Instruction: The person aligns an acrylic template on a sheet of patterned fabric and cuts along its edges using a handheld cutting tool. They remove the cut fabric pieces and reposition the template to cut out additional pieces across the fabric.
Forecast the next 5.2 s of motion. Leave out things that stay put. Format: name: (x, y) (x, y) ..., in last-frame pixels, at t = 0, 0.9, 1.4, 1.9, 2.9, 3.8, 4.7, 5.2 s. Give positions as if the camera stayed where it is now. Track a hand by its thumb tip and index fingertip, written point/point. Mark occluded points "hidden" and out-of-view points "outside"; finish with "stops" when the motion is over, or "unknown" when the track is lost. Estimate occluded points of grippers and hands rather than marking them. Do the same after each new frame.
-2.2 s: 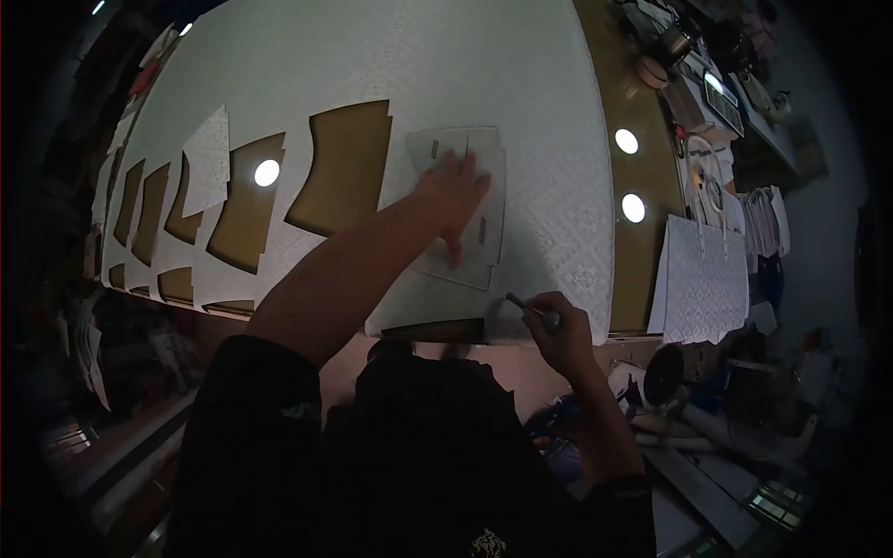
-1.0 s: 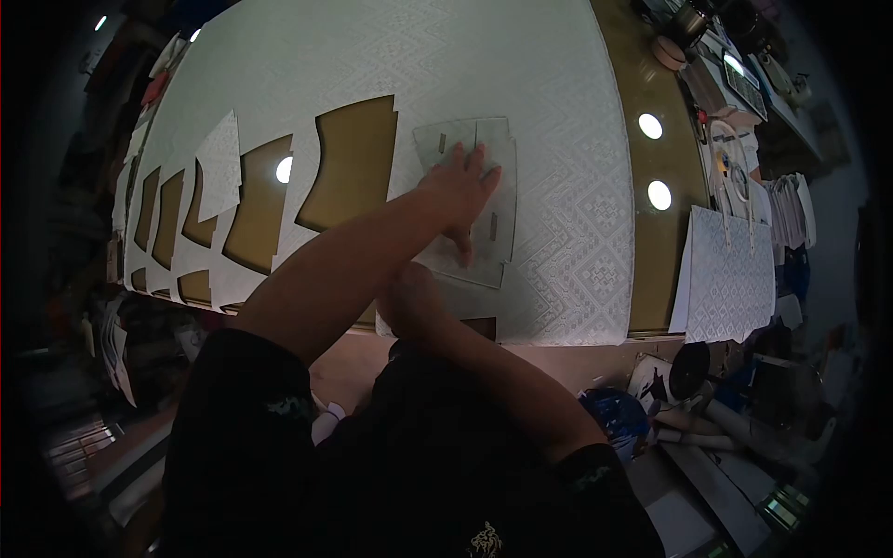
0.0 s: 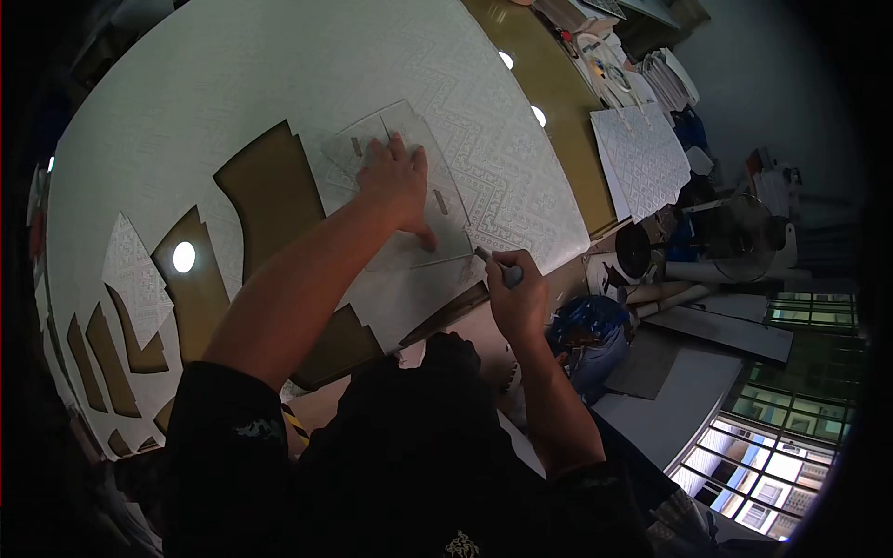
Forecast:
gray handheld cutting tool: (500, 266) (511, 228) (508, 212) (502, 219) (498, 235) (450, 105) (442, 113) (429, 99)
right hand: (490, 264)/(496, 259) (499, 231)/(504, 222) (505, 222)/(503, 214) (501, 227)/(497, 217) (490, 232)/(495, 228) (445, 113)/(445, 107) (433, 112)/(439, 110) (421, 100)/(426, 94)

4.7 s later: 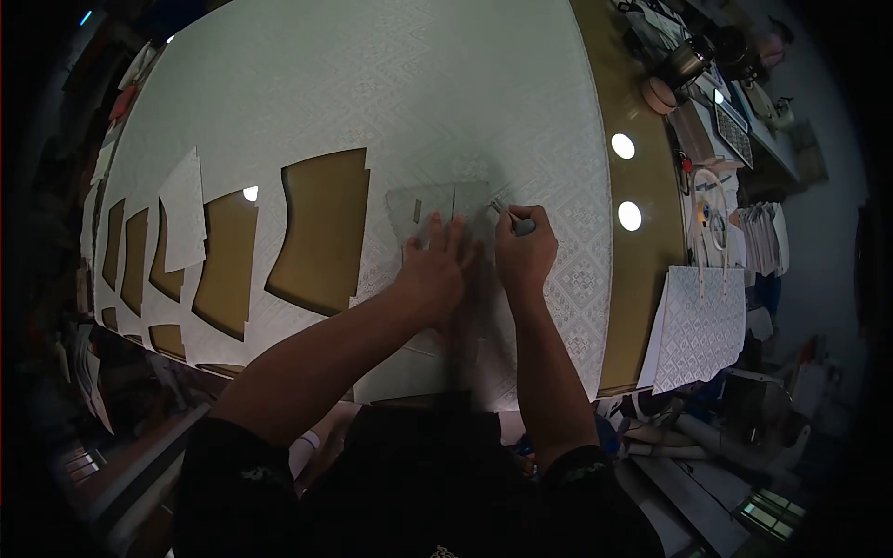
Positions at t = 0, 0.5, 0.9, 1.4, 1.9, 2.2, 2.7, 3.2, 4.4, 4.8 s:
clear acrylic template: (444, 268) (439, 267) (443, 263) (438, 262) (438, 260) (438, 264) (440, 241) (434, 275) (443, 282) (442, 277)
gray handheld cutting tool: (513, 218) (508, 196) (502, 163) (408, 176) (377, 161) (372, 189) (366, 316) (556, 234) (505, 332) (508, 317)
left hand: (441, 334)/(475, 241) (438, 335)/(472, 242) (438, 331)/(472, 243) (448, 313)/(472, 242) (478, 274)/(475, 253) (481, 273)/(477, 250) (484, 262)/(473, 229) (437, 337)/(445, 263) (405, 323)/(387, 296) (407, 328)/(389, 299)
right hand: (505, 214)/(513, 212) (500, 193)/(508, 188) (495, 174)/(495, 164) (408, 187)/(405, 178) (387, 174)/(377, 171) (389, 196)/(378, 197) (367, 316)/(363, 311) (558, 239)/(551, 226) (466, 368)/(474, 351) (467, 358)/(478, 337)

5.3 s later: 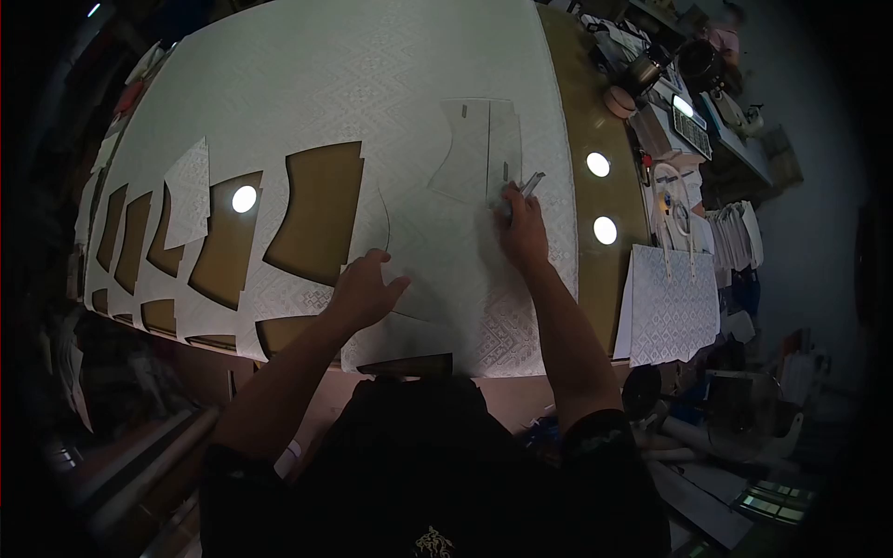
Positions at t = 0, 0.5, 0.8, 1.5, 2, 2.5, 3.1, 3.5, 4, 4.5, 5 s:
clear acrylic template: (479, 151) (478, 151) (478, 150) (391, 116) stops
gray handheld cutting tool: (530, 186) (531, 187) (537, 187) (422, 140) (418, 253) (416, 254) (418, 255) (416, 257) (405, 269) (208, 270) (211, 268)
cut white fabric piece: (423, 251) (429, 257) (400, 263) (265, 246) (200, 191) (202, 192) (207, 212) (204, 247) (162, 299) (111, 241) (71, 204)
stack of cut white fabric pieces: (187, 194) (187, 194) (187, 194) (187, 194) (204, 197) (203, 197) (204, 216) (201, 253) (152, 308) (100, 247) (61, 209)
left hand: (407, 281)/(385, 259) (414, 248)/(390, 241) (382, 270)/(359, 265) (247, 260)/(236, 240) (186, 209)/(172, 205) (187, 199)/(184, 199) (180, 214)/(185, 226) (192, 259)/(183, 244) (145, 303)/(143, 284) (101, 235)/(103, 218) (61, 216)/(52, 210)
right hand: (496, 214)/(506, 196) (497, 215)/(506, 196) (499, 212)/(509, 192) (392, 179)/(398, 155) (378, 277)/(389, 260) (381, 277)/(388, 260) (379, 277)/(387, 261) (379, 281)/(390, 261) (386, 283)/(397, 255) (204, 292)/(201, 273) (209, 293)/(203, 276)

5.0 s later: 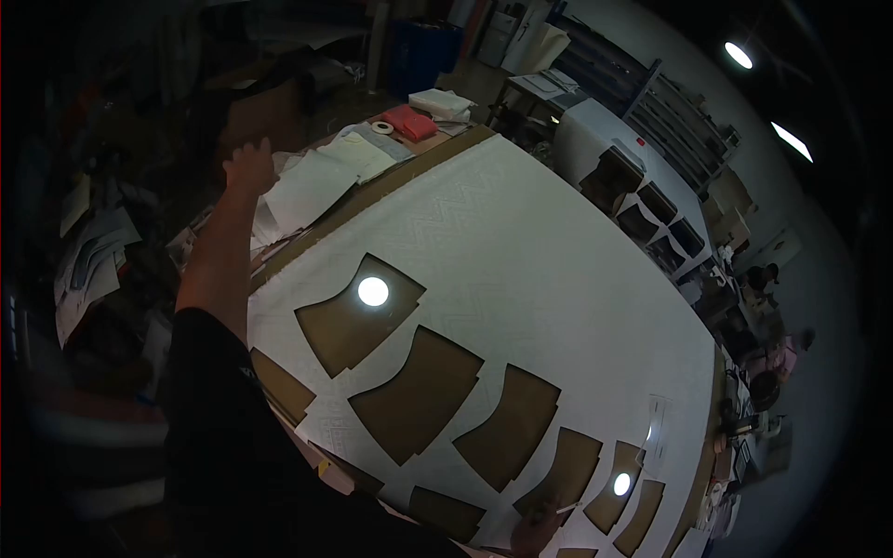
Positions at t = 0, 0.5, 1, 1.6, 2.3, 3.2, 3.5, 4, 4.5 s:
gray handheld cutting tool: (564, 509) (568, 509) (560, 538) outside outside outside outside outside (651, 551)
large white patterned fabric sheet: (523, 321) (523, 321) (523, 321) (523, 321) (523, 321) (682, 486) (678, 484) (635, 445) (613, 415)
left hand: (276, 180)/(265, 146) (409, 320)/(418, 296) (517, 537)/(527, 528) outside outside outside outside (582, 511)/(585, 499) (504, 422)/(493, 405)
right hand: (524, 515)/(539, 506) (531, 514)/(549, 507) (529, 546)/(539, 546) outside outside outside outside outside (632, 555)/(642, 549)

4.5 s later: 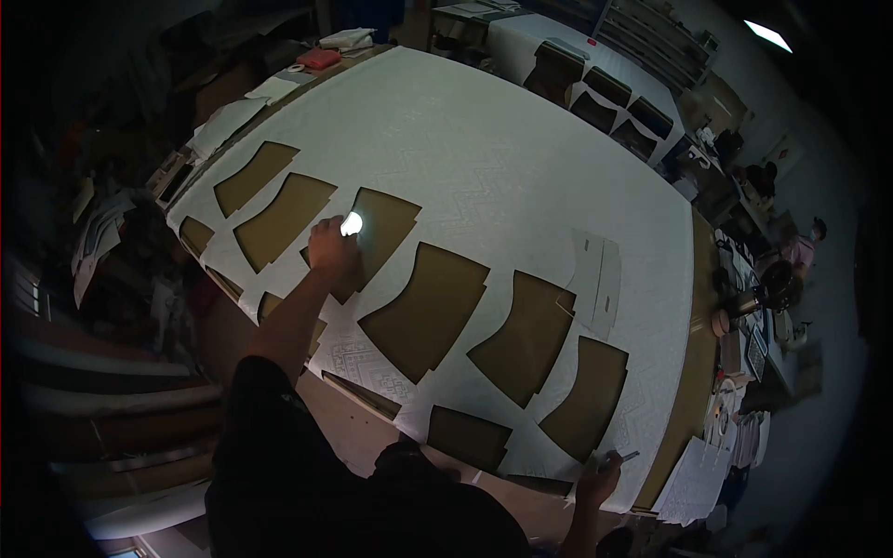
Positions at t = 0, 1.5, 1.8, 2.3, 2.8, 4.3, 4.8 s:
clear acrylic template: (592, 283) (592, 283) (592, 283) (592, 283) (592, 283) (585, 372) (566, 368)
gray handheld cutting tool: (622, 459) (623, 485) (605, 527) (582, 556) (563, 554) (618, 412) (583, 411)
large white patterned fabric sheet: (481, 223) (445, 237) (419, 275) (525, 335) (458, 240) stops
left hand: (353, 235)/(339, 217) (298, 250)/(292, 253) (272, 297)/(269, 295) (256, 350)/(245, 318) (276, 349)/(265, 341) (418, 495)/(413, 484) (306, 471)/(306, 463)
right hand: (594, 462)/(608, 454) (601, 489)/(606, 486) (585, 529)/(590, 525) outside/(567, 553) (537, 544)/(555, 543) (588, 420)/(602, 407) (545, 405)/(571, 399)

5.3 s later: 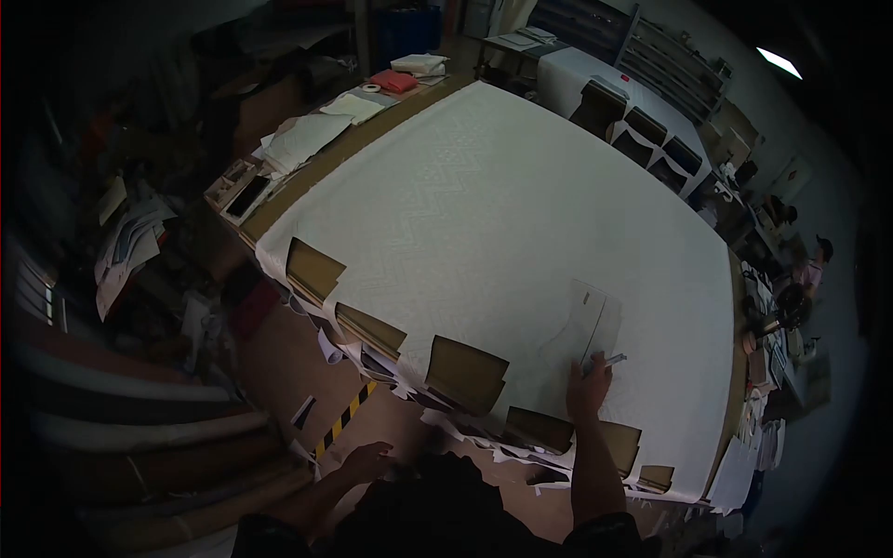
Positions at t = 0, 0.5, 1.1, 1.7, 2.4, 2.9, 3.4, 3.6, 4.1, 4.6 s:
clear acrylic template: (583, 328) (565, 276) (560, 289) (560, 289) (560, 289) (560, 289) (560, 289) (560, 289) (560, 293) (485, 274)
gray handheld cutting tool: (611, 361) (596, 304) (552, 433) (588, 413) (599, 399) (595, 407) (606, 443) (615, 431) (595, 328) (498, 313)
large white patterned fabric sheet: (516, 258) (516, 258) (516, 258) (591, 294) (552, 291) (574, 292) (533, 275) (547, 267) stops
left hand: (395, 460)/(390, 448) (391, 358)/(392, 345) (367, 283)/(369, 275) (343, 280)/(334, 272) (350, 276)/(334, 279) (341, 281)/(324, 282) (327, 293)/(310, 294) (329, 305)/(317, 302) (344, 276)/(345, 242) (301, 252)/(307, 227)
right hand: (575, 367)/(597, 354) (567, 311)/(579, 300) (544, 431)/(560, 428) (563, 433)/(573, 418) (575, 415)/(579, 407) (572, 426)/(577, 414) (578, 453)/(588, 438) (582, 441)/(595, 426) (562, 330)/(585, 315) (460, 312)/(496, 300)

